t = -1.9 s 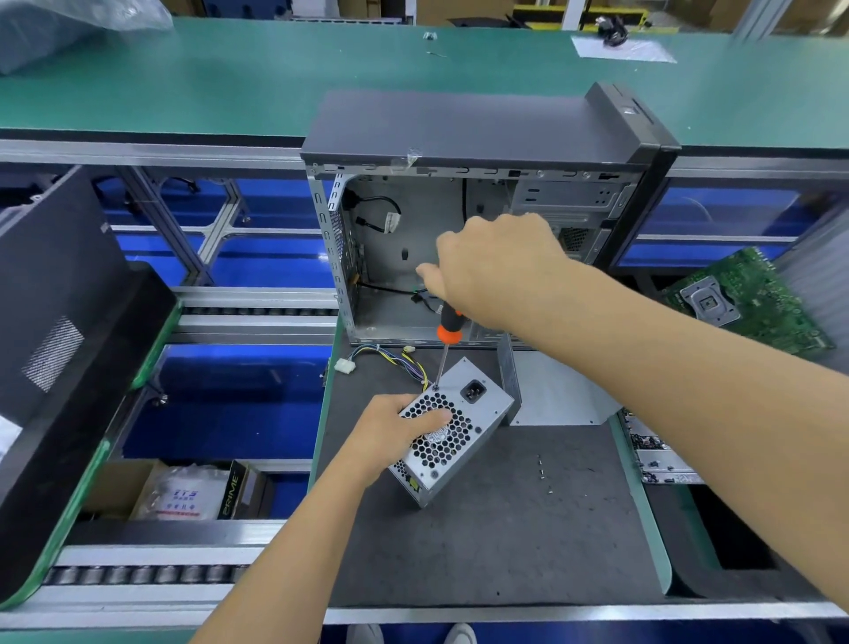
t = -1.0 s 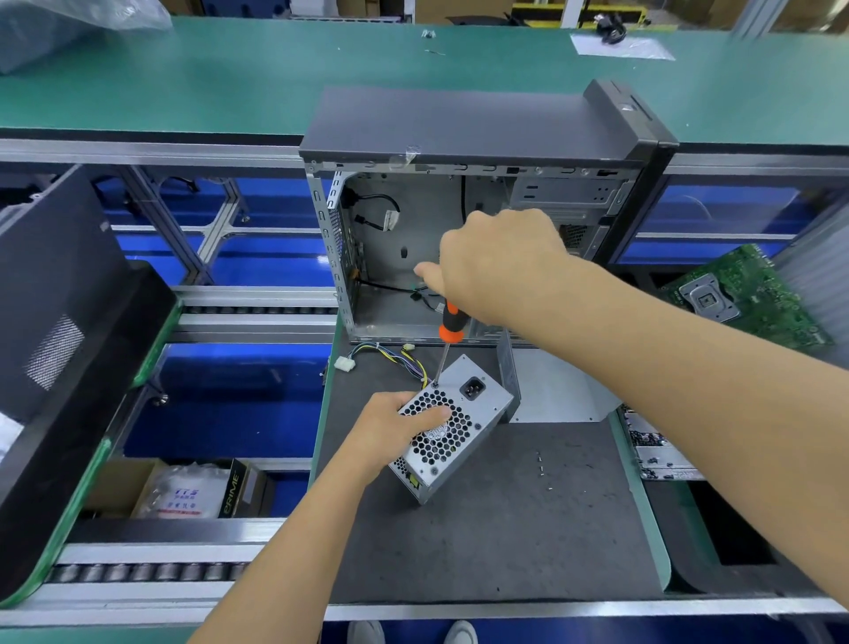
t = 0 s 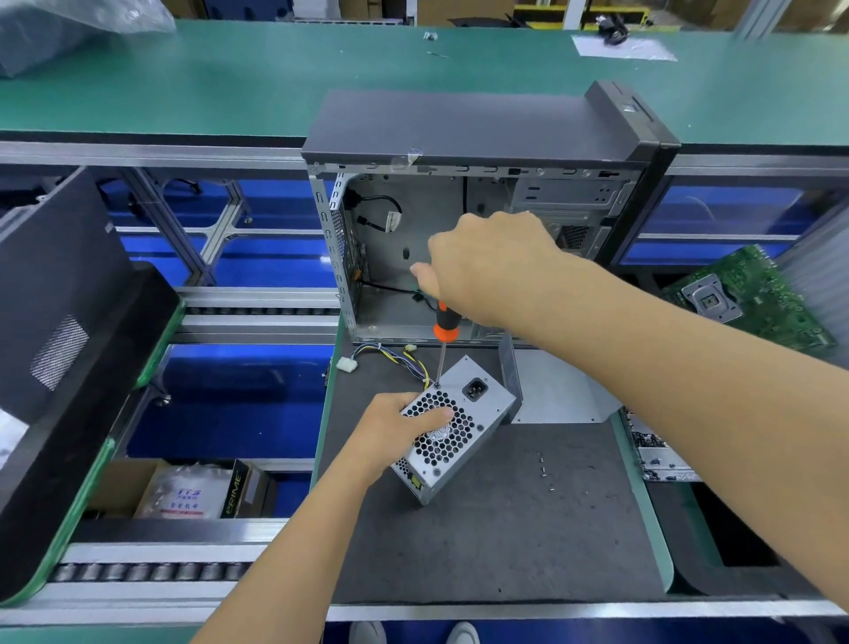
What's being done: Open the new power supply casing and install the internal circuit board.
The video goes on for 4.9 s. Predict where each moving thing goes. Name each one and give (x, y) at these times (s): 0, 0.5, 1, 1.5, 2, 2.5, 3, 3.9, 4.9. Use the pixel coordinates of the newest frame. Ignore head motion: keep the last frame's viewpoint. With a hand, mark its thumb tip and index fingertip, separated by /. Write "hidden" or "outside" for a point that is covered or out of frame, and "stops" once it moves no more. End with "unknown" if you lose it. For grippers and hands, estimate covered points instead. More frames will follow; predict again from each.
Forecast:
right hand: (417, 254)/(465, 263) (406, 304)/(418, 300) (424, 277)/(441, 262) (415, 271)/(457, 269) (385, 289)/(460, 285) (450, 292)/(448, 270) (440, 272)/(448, 279) (433, 308)/(424, 276) (433, 326)/(426, 291)

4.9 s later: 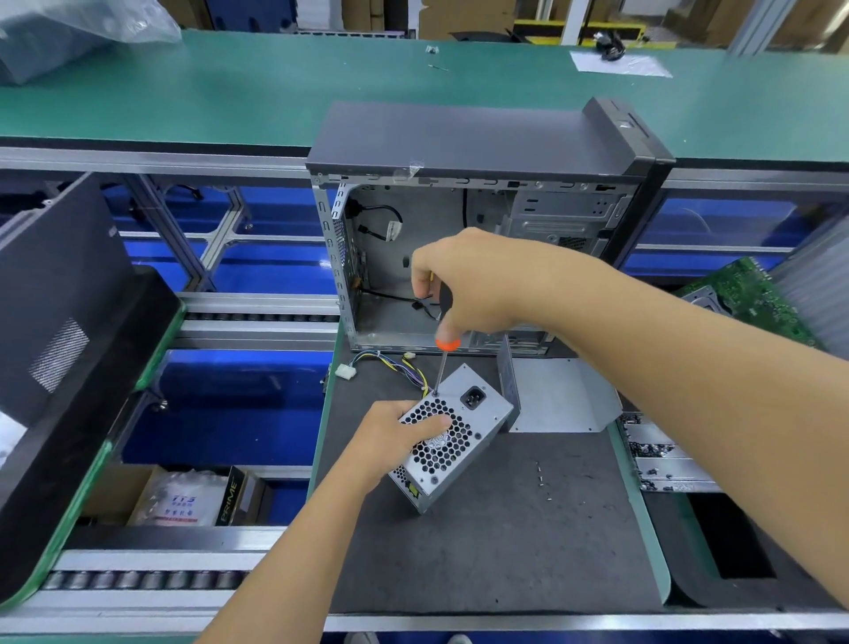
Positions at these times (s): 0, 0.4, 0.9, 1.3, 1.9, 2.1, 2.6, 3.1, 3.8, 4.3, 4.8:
orange and black screwdriver: (447, 343) (452, 340) (451, 344) (455, 345) (472, 308) (485, 317) (484, 351) (455, 376) (451, 371) (446, 361) (433, 364)
small dark screw: (435, 393) (435, 393) (435, 393) (437, 389) (379, 403) (376, 470) hidden hidden hidden hidden hidden
left hand: (450, 417)/(449, 415) (451, 417)/(449, 414) (448, 415)/(431, 385) (435, 392)/(436, 386) (378, 407)/(380, 403) (367, 475)/(376, 470) (372, 503)/(379, 495) (374, 429)/(386, 417) (392, 429)/(397, 413) (391, 423)/(393, 399) (393, 426)/(399, 407)
right hand: (433, 334)/(426, 300) (439, 288)/(441, 263) (422, 287)/(451, 273) (448, 295)/(462, 280) (483, 264)/(494, 255) (503, 276)/(513, 272) (498, 312)/(506, 306) (464, 337)/(480, 336) (459, 333)/(475, 329) (455, 322)/(473, 322) (418, 333)/(457, 316)

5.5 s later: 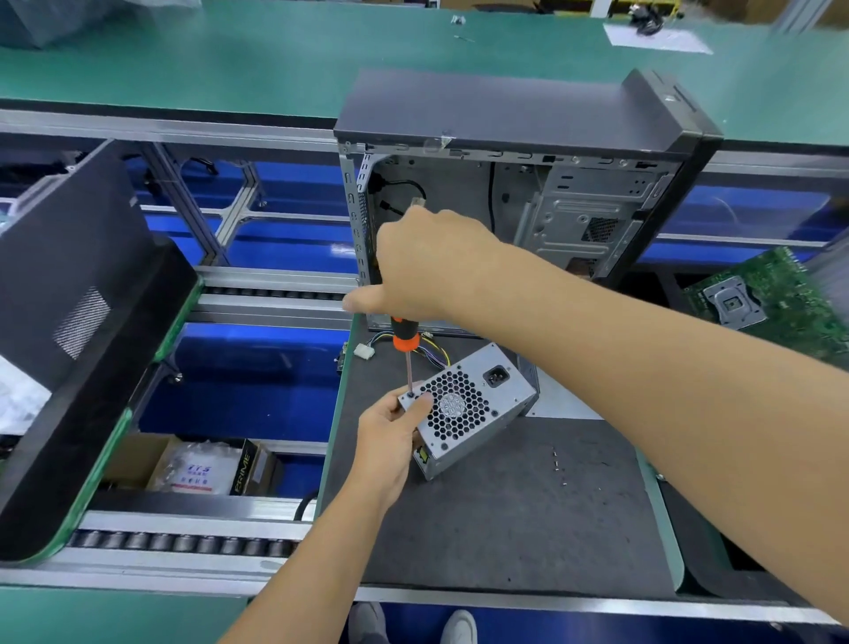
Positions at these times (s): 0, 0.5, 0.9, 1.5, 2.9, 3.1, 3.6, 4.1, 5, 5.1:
orange and black screwdriver: (406, 339) (415, 336) (393, 314) (424, 330) (448, 306) (435, 309) (404, 339) (415, 334) stops
left hand: (426, 396)/(429, 387) (422, 395)/(428, 387) (427, 395)/(429, 385) (413, 329)/(426, 317) (413, 399)/(414, 382) (419, 401)/(419, 386) (427, 401)/(428, 386) stops
right hand: (350, 288)/(409, 265) (408, 314)/(401, 288) (367, 341)/(430, 312) (448, 334)/(447, 341) (442, 259)/(466, 275) (419, 270)/(453, 270) (329, 277)/(411, 269) (407, 308)/(408, 294) (369, 335)/(382, 293) (347, 303)/(421, 277)

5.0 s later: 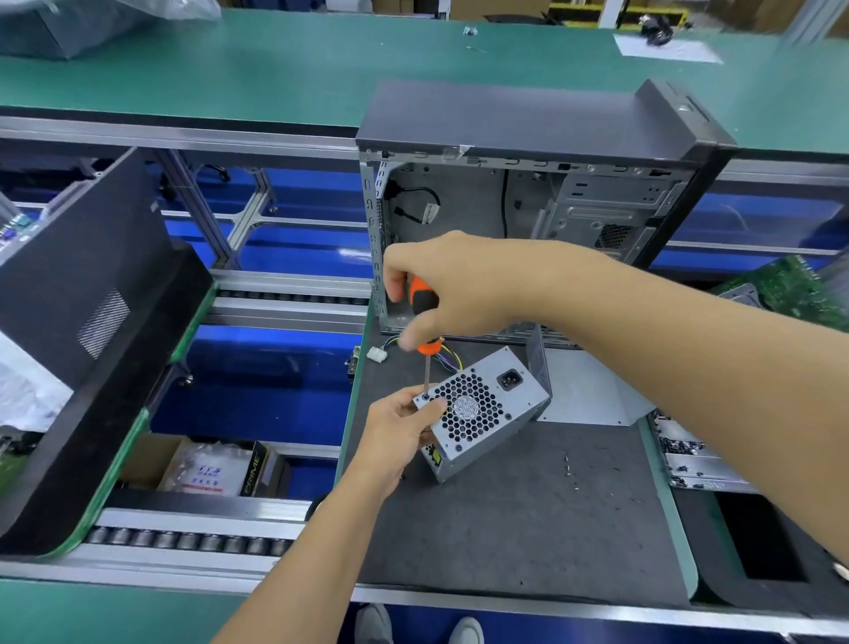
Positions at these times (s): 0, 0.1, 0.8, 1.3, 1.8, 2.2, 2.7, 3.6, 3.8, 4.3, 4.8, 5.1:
right hand: (390, 337)/(402, 296) (370, 306)/(440, 281) (395, 339)/(401, 304) (416, 295)/(429, 273) (404, 275)/(461, 275) (414, 318)/(403, 307) (423, 289)/(440, 268) (414, 329)/(405, 302) (412, 294)/(432, 285) (429, 306)/(410, 289) (423, 276)/(435, 274) (432, 312)/(403, 311)

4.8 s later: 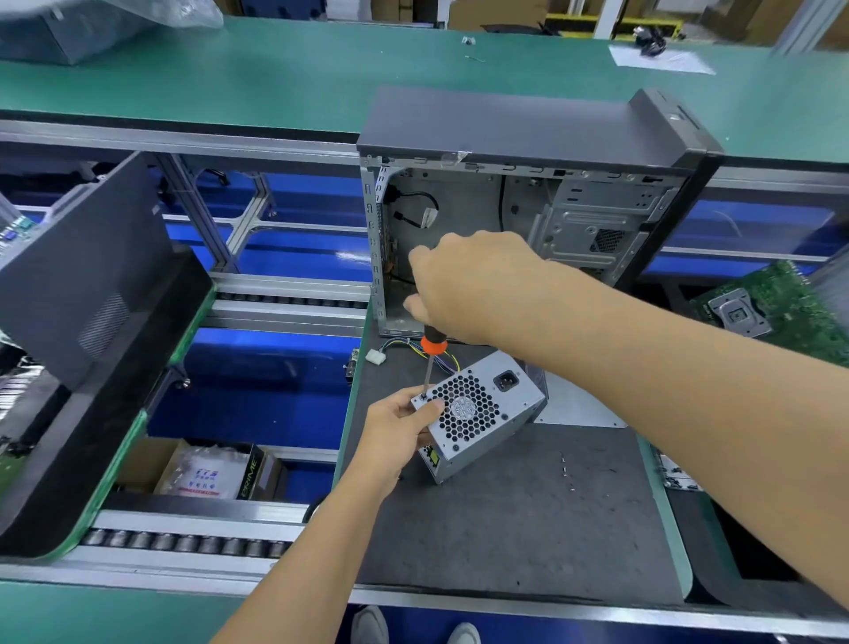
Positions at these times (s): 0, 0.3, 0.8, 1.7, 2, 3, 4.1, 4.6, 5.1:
orange and black screwdriver: (434, 343) (424, 343) (435, 340) (426, 351) (436, 345) (437, 351) (425, 350) (446, 339) (467, 302)
small dark screw: (424, 397) (424, 397) (424, 397) (424, 397) (424, 397) (424, 397) (424, 397) (426, 391) (401, 389)
left hand: (440, 402)/(441, 389) (439, 402)/(441, 390) (440, 402)/(440, 389) (440, 402)/(441, 390) (440, 402)/(440, 388) (440, 401)/(441, 389) (437, 399)/(435, 382) (426, 393)/(430, 390) (396, 394)/(402, 394)
right hand: (423, 278)/(434, 275) (431, 312)/(402, 311) (416, 283)/(432, 268) (395, 335)/(408, 295) (416, 281)/(437, 281) (400, 345)/(432, 296) (424, 303)/(392, 300) (452, 298)/(414, 299) (479, 274)/(459, 254)

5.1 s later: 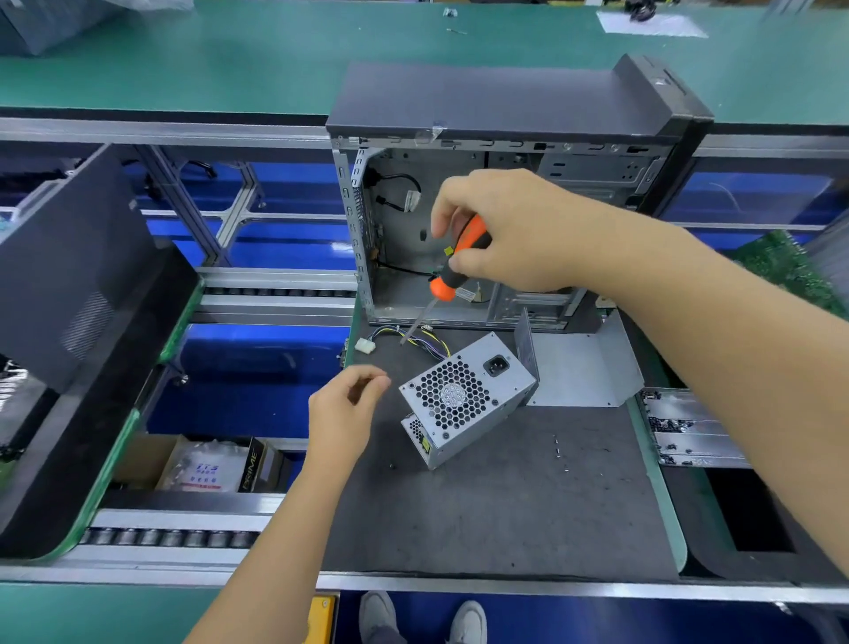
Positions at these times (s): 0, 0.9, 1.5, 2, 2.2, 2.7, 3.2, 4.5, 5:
orange and black screwdriver: (444, 285) (508, 349) (516, 345) (512, 356) (508, 351) (448, 344) (444, 346) (443, 354) (452, 350)
silver power supply unit: (467, 400) (467, 400) (469, 382) stops
left hand: (383, 383)/(388, 382) (455, 480)/(391, 382) (449, 412)/(419, 338) (433, 411)/(426, 400) (434, 409)/(432, 406) (436, 409)/(432, 407) (435, 406)/(432, 400) (452, 401)/(434, 354) (450, 396)/(439, 360)
right hand: (456, 256)/(434, 236) (531, 330)/(533, 312) (536, 321)/(545, 317) (530, 330)/(538, 325) (523, 326)/(532, 316) (402, 307)/(462, 282) (408, 309)/(460, 281) (407, 309)/(439, 284) (397, 331)/(457, 288)

